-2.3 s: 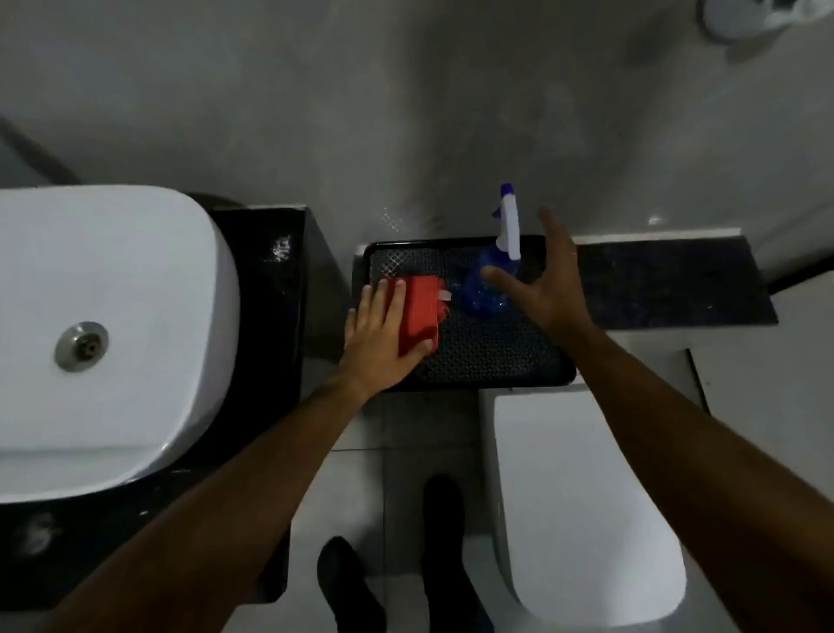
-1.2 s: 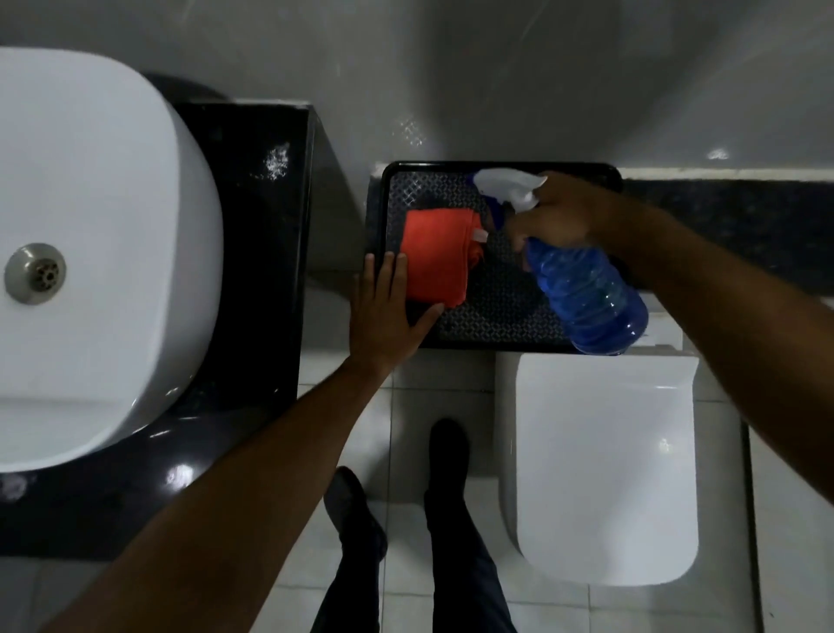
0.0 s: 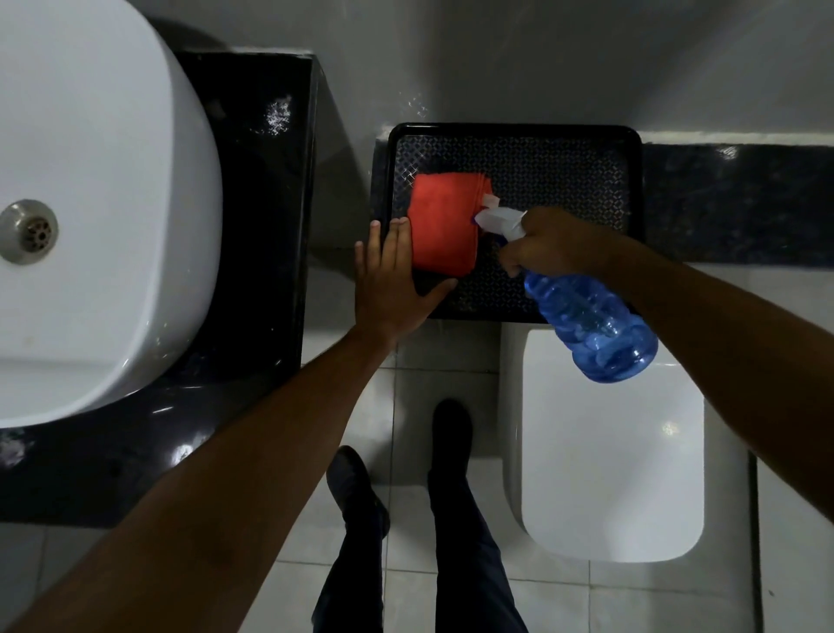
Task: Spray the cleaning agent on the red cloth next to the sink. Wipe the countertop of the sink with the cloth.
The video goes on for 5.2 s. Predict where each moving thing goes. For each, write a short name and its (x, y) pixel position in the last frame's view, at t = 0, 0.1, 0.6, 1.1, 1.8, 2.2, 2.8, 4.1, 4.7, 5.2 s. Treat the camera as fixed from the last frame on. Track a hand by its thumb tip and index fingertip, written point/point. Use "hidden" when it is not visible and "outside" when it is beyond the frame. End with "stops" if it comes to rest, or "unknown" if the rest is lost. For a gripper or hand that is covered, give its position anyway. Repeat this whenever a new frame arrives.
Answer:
red cloth: (446, 223) (446, 223) (446, 223) (446, 223) (446, 223) (446, 220) (327, 34) (299, 84) (284, 177) (280, 105)
blue spray bottle: (575, 300) (571, 310) (572, 296) (578, 169) (573, 165) stops
left hand: (454, 280)/(401, 224) (454, 280)/(399, 222) (455, 282)/(399, 223) (456, 281)/(401, 219) (456, 280)/(407, 219) (457, 282)/(407, 217) (290, 195)/(258, 93) (199, 176)/(108, 94) (162, 216)/(100, 143) (162, 213)/(97, 138)
right hand: (508, 273)/(520, 271) (503, 286)/(516, 282) (508, 259)/(511, 251) (585, 121)/(595, 79) (485, 260)/(496, 250) (445, 219)/(475, 208) (333, 74)/(338, 7) (285, 122)/(273, 90) (280, 214)/(261, 172) (272, 129)/(288, 91)

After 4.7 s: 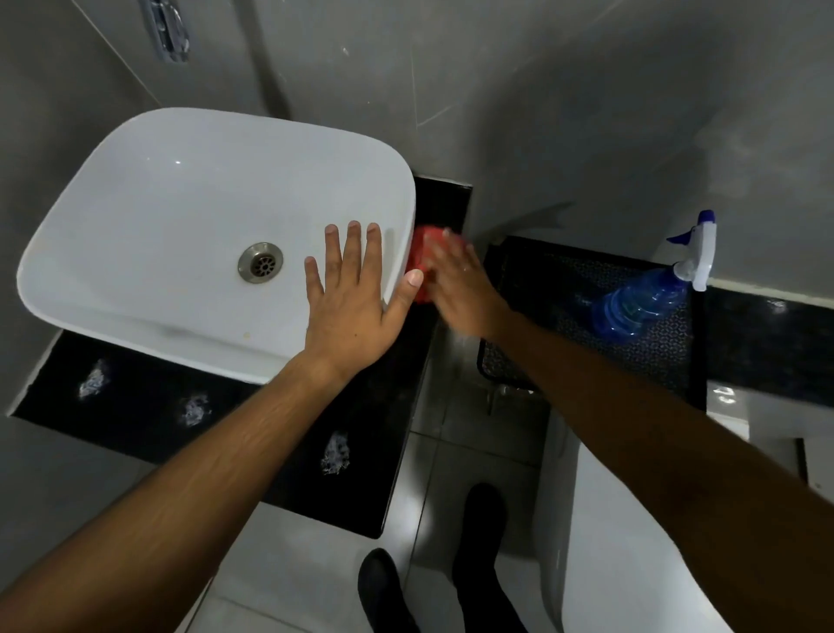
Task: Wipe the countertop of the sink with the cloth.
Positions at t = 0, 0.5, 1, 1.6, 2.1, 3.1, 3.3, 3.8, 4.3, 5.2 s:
red cloth: (434, 260) (440, 214) (383, 394) (388, 355) (371, 400) (327, 430) (304, 441) (315, 426) (315, 415) (110, 354)
left hand: (412, 275)/(371, 225) (413, 273)/(371, 223) (345, 311)/(321, 260) (345, 312)/(332, 264) (296, 325)/(299, 275) (298, 321)/(298, 271) (284, 317)/(282, 269) (372, 440)/(338, 404) (342, 450)/(345, 401) (128, 381)/(145, 345)
right hand: (431, 285)/(423, 254) (438, 228)/(449, 206) (386, 419)/(401, 376) (383, 371)/(398, 329) (349, 423)/(354, 376) (286, 438)/(330, 393) (316, 436)/(347, 394) (268, 340)/(265, 310) (191, 365)/(207, 326) (92, 357)/(116, 297)

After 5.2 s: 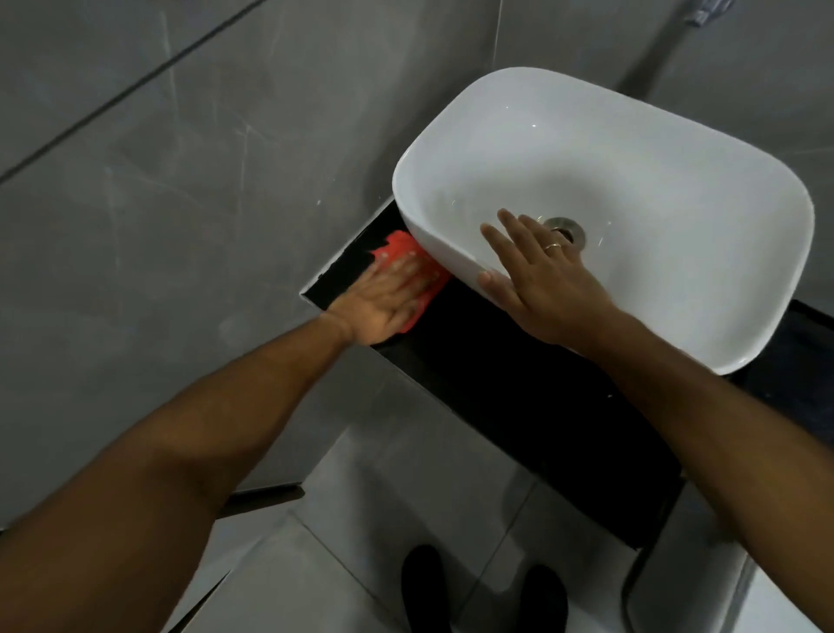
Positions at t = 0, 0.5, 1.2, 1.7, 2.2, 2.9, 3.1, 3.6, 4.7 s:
red cloth: (409, 273) (387, 236) (380, 297) (524, 407) (625, 479) (345, 303) (333, 299) (454, 391) (647, 501)
left hand: (415, 303)/(429, 275) (402, 264)/(404, 224) (396, 323)/(400, 288) (555, 439)/(553, 395) (661, 537)/(662, 477) (361, 313)/(356, 281) (346, 305)/(335, 275) (482, 410)/(467, 372) (760, 338)/(752, 285)
right hand: (482, 273)/(488, 226) (478, 265)/(484, 219) (481, 264)/(484, 218) (621, 326)/(616, 268) (632, 325)/(630, 268) (552, 327)/(551, 258) (538, 315)/(544, 249) (627, 265)/(619, 227) (651, 501)/(686, 477)

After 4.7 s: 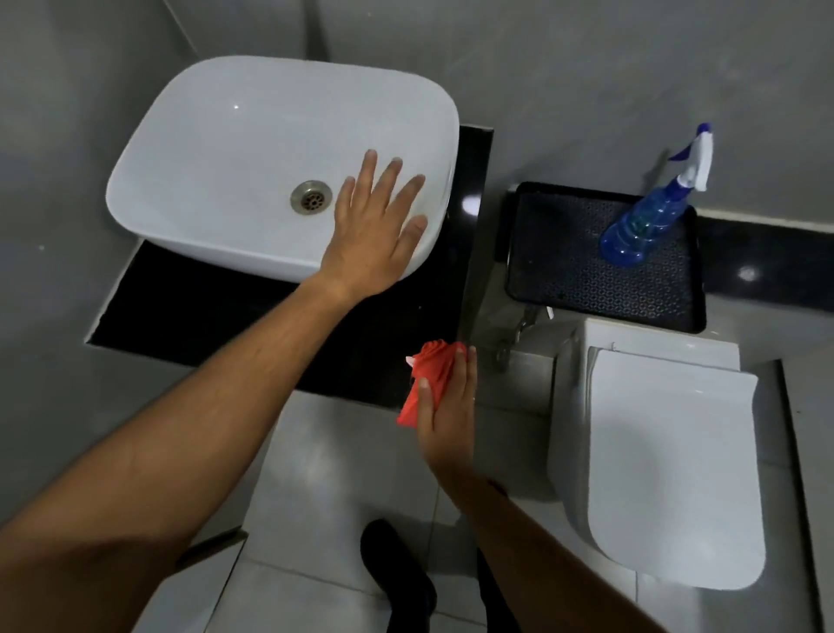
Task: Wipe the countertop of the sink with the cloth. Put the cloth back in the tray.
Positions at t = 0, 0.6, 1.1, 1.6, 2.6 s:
red cloth: (430, 378) (461, 205) (473, 150) (558, 181) (558, 243)
left hand: (419, 220)/(412, 183) (450, 226)/(441, 181) (452, 222)/(439, 177) (596, 155)/(570, 146) (538, 256)/(547, 226)
right hand: (424, 377)/(457, 348) (459, 193)/(491, 179) (474, 163)/(494, 118) (535, 235)/(584, 144) (562, 271)/(574, 236)

